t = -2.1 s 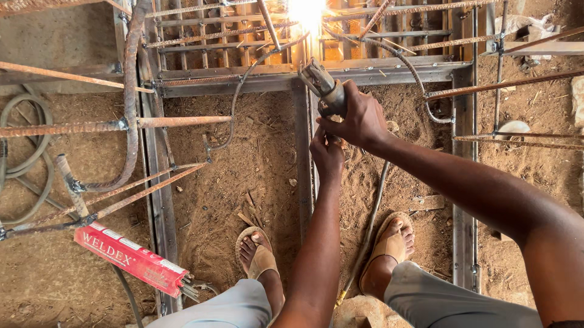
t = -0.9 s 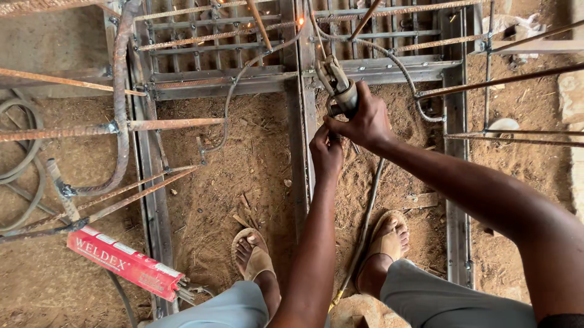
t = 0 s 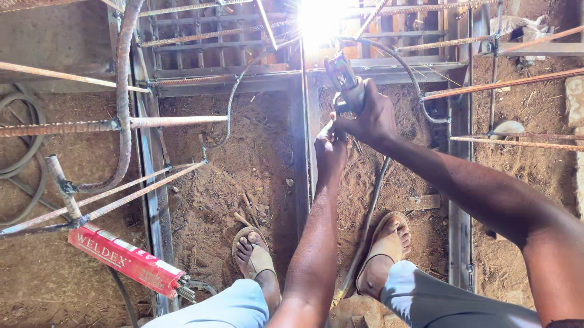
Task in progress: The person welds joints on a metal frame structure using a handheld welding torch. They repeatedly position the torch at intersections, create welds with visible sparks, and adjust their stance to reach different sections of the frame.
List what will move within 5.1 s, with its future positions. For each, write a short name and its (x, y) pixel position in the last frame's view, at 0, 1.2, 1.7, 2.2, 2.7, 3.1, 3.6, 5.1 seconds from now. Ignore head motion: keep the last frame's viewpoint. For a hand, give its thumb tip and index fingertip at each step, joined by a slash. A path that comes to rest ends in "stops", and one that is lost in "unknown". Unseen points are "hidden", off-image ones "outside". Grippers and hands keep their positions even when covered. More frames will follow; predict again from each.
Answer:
welding electrode holder (torch): (349, 88) (353, 91) (354, 92) (370, 109) (399, 122) (411, 118) (443, 64) (413, 96)
left hand: (340, 122)/(348, 121) (345, 127)/(347, 131) (346, 126)/(350, 134) (365, 142)/(371, 137) (415, 156)/(394, 130) (422, 145)/(395, 113) (434, 96)/(423, 49) (435, 57)/(428, 60)
right hand: (335, 118)/(359, 95) (339, 116)/(361, 97) (342, 116)/(364, 98) (365, 136)/(386, 109) (395, 143)/(410, 127) (411, 145)/(426, 122) (393, 198)/(404, 168) (402, 174)/(400, 144)

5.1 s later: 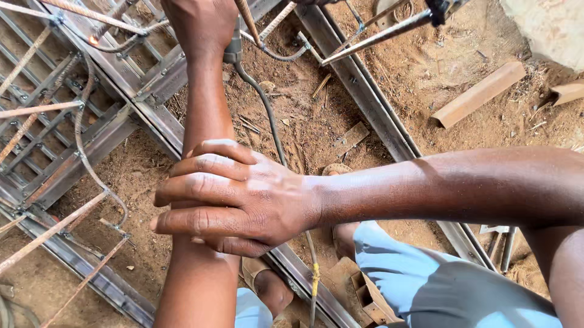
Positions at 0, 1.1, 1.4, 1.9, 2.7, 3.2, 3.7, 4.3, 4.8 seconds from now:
welding electrode holder (torch): (234, 44) (236, 40) (233, 38) (235, 37) (189, 79) (216, 179) (236, 193) (218, 198) (227, 184)
left hand: outside outside outside outside (232, 101)/(168, 79) (259, 182)/(205, 181) (272, 199)/(224, 199) (265, 200)/(209, 222) (274, 194)/(223, 214)
right hand: (201, 242)/(161, 222) (206, 231)/(172, 203) (210, 232)/(174, 205) (210, 230)/(179, 202) (233, 239)/(207, 223) (257, 212)/(238, 161) (309, 254)/(274, 212) (258, 212)/(257, 179) (266, 196)/(268, 168)

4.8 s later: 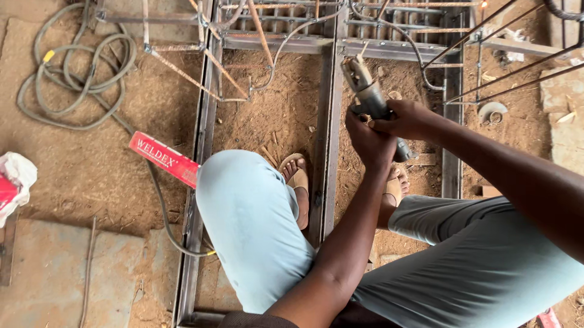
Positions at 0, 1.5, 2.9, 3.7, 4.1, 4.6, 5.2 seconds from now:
welding electrode holder (torch): (370, 97) (371, 103) (368, 92) (366, 92) (366, 92) (369, 93) (326, 88)
left hand: (396, 116)/(356, 105) (403, 123)/(365, 104) (396, 109)/(354, 95) (397, 110)/(352, 97) (395, 112)/(349, 97) (395, 113)/(349, 98) (331, 122)/(312, 102)
right hand: (374, 127)/(384, 121) (376, 133)/(390, 123) (375, 121)/(384, 112) (375, 124)/(385, 114) (374, 125)/(383, 114) (375, 124)/(385, 114) (312, 108)/(326, 100)

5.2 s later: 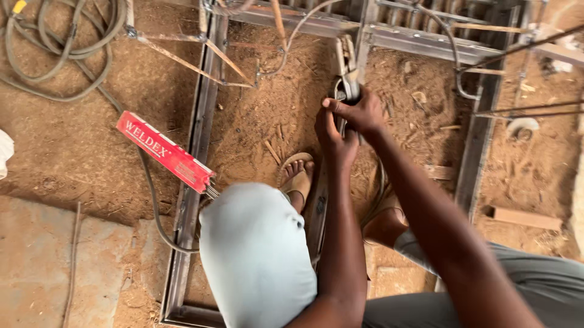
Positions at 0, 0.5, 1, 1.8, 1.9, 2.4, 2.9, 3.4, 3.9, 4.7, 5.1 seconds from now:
welding electrode holder (torch): (348, 82) (331, 59) (325, 62) (319, 62) (322, 62) (324, 61) (325, 61) (325, 62) (324, 64) (321, 64) (321, 68)
left hand: (348, 124)/(329, 97) (331, 123)/(309, 108) (324, 118)/(301, 110) (323, 118)/(299, 109) (323, 118)/(299, 109) (328, 117)/(301, 108) (330, 118)/(301, 109) (329, 118)/(301, 108) (329, 117)/(301, 109) (330, 121)/(301, 113) (329, 123)/(302, 116)
right hand: (328, 104)/(345, 94) (313, 77)/(333, 61) (306, 79)/(327, 69) (304, 80)/(325, 65) (305, 81)/(326, 68) (304, 78)/(332, 65) (305, 76)/(326, 68) (306, 78)/(334, 66) (304, 80)/(326, 72) (300, 81)/(323, 72) (303, 84)/(320, 73)

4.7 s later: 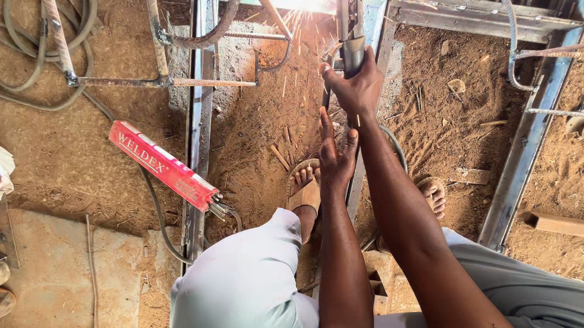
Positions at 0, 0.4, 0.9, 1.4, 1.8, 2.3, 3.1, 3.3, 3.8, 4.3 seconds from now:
welding electrode holder (torch): (352, 46) (351, 50) (355, 69) (342, 79) (331, 77) (335, 84) (328, 113) (289, 128) (277, 124) (274, 124)
left hand: (357, 130)/(320, 110) (356, 132)/(321, 113) (335, 151)/(308, 133) (316, 144)/(310, 128) (310, 147)/(292, 122) (313, 147)/(296, 129) (292, 161)/(297, 152) (287, 162)/(290, 150) (282, 159)/(285, 149) (282, 159)/(284, 149)
right hand: (323, 68)/(353, 56) (326, 72)/(349, 55) (326, 94)/(348, 79) (316, 108)/(346, 83) (313, 93)/(346, 70) (314, 103)/(348, 82) (301, 139)/(326, 121) (274, 153)/(298, 126) (279, 140)/(287, 125) (276, 142)/(283, 118)

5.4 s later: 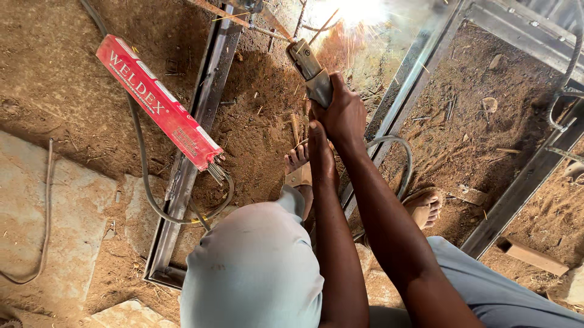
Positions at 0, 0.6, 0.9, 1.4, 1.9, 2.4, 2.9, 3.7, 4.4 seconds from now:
welding electrode holder (torch): (316, 82) (323, 86) (342, 81) (344, 75) (343, 75) (341, 74) (351, 79) (473, 128) outside
left hand: (307, 128)/(300, 112) (313, 134)/(306, 114) (325, 129)/(314, 106) (329, 126)/(315, 105) (327, 125)/(316, 105) (328, 125)/(317, 106) (330, 128)/(319, 109) (476, 189)/(464, 157) (566, 256)/(563, 203)
right hand: (312, 98)/(328, 79) (303, 115)/(330, 81) (316, 103)/(341, 74) (322, 98)/(341, 75) (324, 98)/(343, 79) (318, 100)/(337, 78) (325, 102)/(343, 70) (460, 154)/(480, 145) (580, 257)/outside

